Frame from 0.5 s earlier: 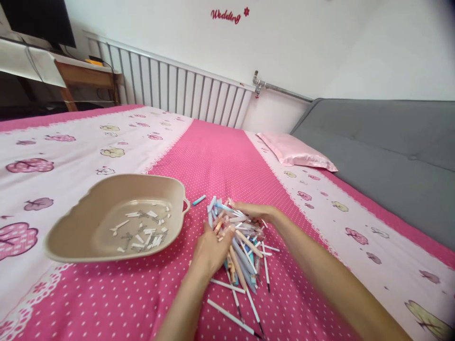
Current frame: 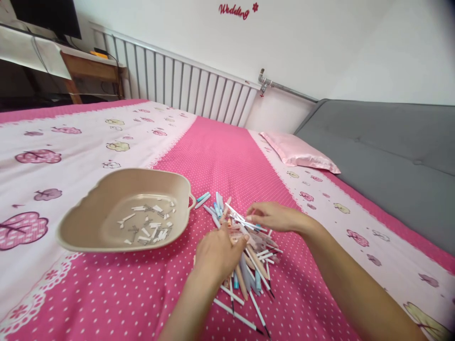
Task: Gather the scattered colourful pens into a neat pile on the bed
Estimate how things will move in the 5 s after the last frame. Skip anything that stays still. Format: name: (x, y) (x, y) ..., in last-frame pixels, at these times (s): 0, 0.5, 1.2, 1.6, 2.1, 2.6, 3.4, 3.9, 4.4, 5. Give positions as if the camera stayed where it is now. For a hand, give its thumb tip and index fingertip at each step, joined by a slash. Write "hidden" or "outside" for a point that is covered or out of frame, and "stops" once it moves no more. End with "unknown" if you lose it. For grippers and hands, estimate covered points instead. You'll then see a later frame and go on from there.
pile of colourful pens: (243, 248) (239, 256) (244, 251) (244, 250) (242, 259) (247, 251) (252, 251) (251, 252) (254, 257) (245, 257)
left hand: (244, 237)/(232, 226) (229, 233)/(215, 238) (227, 233)/(216, 228) (231, 228)/(223, 214) (225, 220)/(221, 228) (221, 208)/(221, 220) (226, 219)/(213, 227) (248, 231)/(238, 231) (251, 240)/(237, 221) (221, 232)/(201, 222)
right hand: (246, 217)/(246, 217) (200, 212)/(202, 204) (260, 246)/(255, 216) (245, 193)/(243, 192) (240, 229)/(230, 223) (196, 340)/(191, 310) (288, 224)/(285, 218) (271, 225)/(260, 218) (278, 231)/(264, 210) (266, 202)/(266, 196)

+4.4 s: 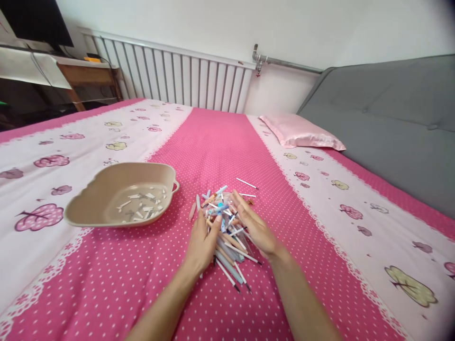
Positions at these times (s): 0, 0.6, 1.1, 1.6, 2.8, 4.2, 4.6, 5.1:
pile of colourful pens: (227, 230) (222, 231) (220, 232) (223, 223) (231, 221) (226, 226) (228, 225) (231, 224)
left hand: (221, 216)/(214, 202) (199, 212)/(186, 206) (199, 208)/(202, 201) unknown
right hand: (240, 206)/(236, 190) (246, 184)/(249, 179) (208, 186)/(208, 198) (194, 243)/(197, 215) (272, 214)/(280, 207) (250, 243)/(255, 221) (259, 264)/(259, 256) (255, 235)/(253, 228)

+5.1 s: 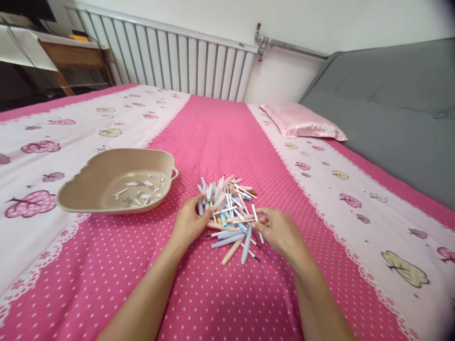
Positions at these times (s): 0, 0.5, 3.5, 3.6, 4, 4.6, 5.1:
pile of colourful pens: (230, 211) (225, 214) stops
beige plastic basin: (118, 180) hidden (77, 179) stops
pale blue pen: hidden hidden (221, 294) (221, 294) (221, 294) (237, 224) hidden
right hand: (255, 222)/(252, 215) (257, 226)/(258, 213) (244, 200)/(235, 186) (247, 199)/(239, 185) (231, 297)/(224, 269) (235, 229)/(234, 224) (268, 220)/(274, 222)

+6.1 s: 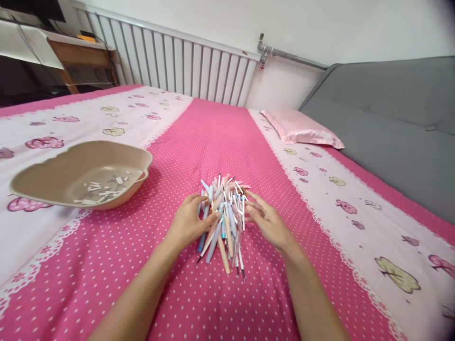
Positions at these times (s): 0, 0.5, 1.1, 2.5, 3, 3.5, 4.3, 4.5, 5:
left hand: (218, 213)/(212, 200) (228, 251)/(210, 201) (218, 230)/(222, 201) (205, 199)/(198, 195) unknown
right hand: (247, 207)/(245, 191) (239, 217)/(248, 200) (225, 221)/(228, 200) (239, 208)/(255, 188) (226, 216)/(225, 202) (231, 213)/(224, 200) (223, 274)/(240, 213) (223, 271)/(252, 231) (237, 275)/(252, 242)

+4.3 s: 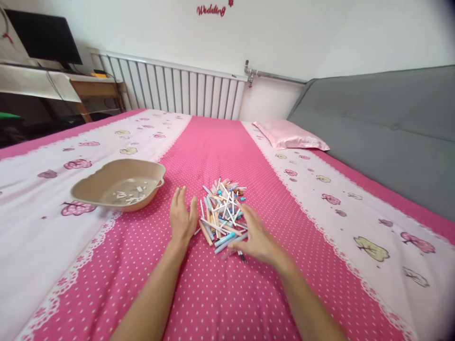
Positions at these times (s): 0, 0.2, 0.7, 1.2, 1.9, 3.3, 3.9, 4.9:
left hand: (195, 197)/(185, 186) (188, 236)/(176, 216) (177, 326)/(171, 284) (179, 325)/(171, 282) (183, 317)/(175, 273) (176, 333)/(170, 288) (202, 202)/(193, 197) (212, 197)/(211, 192)
right hand: (227, 247)/(237, 204) (228, 249)/(248, 217) (239, 254)/(248, 227) (244, 253)/(255, 227) (441, 317)/(445, 306) (441, 325)/outside (260, 189)/(265, 180) (230, 198)/(229, 195)

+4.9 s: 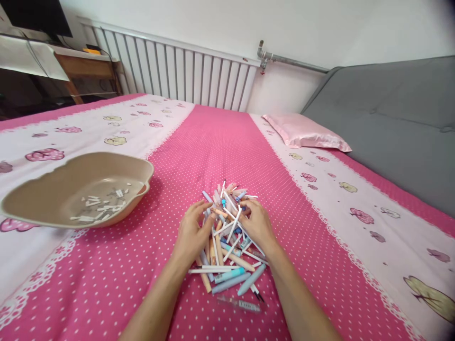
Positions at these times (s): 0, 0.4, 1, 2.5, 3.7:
left hand: (213, 214)/(213, 204) (215, 219)/(218, 207) (213, 217)/(216, 209) (211, 219)/(220, 207) (222, 227)/(220, 230)
right hand: (238, 212)/(236, 207) (241, 206)/(239, 205) (247, 204)/(244, 202) (246, 203)/(244, 201) (247, 209)/(243, 199)

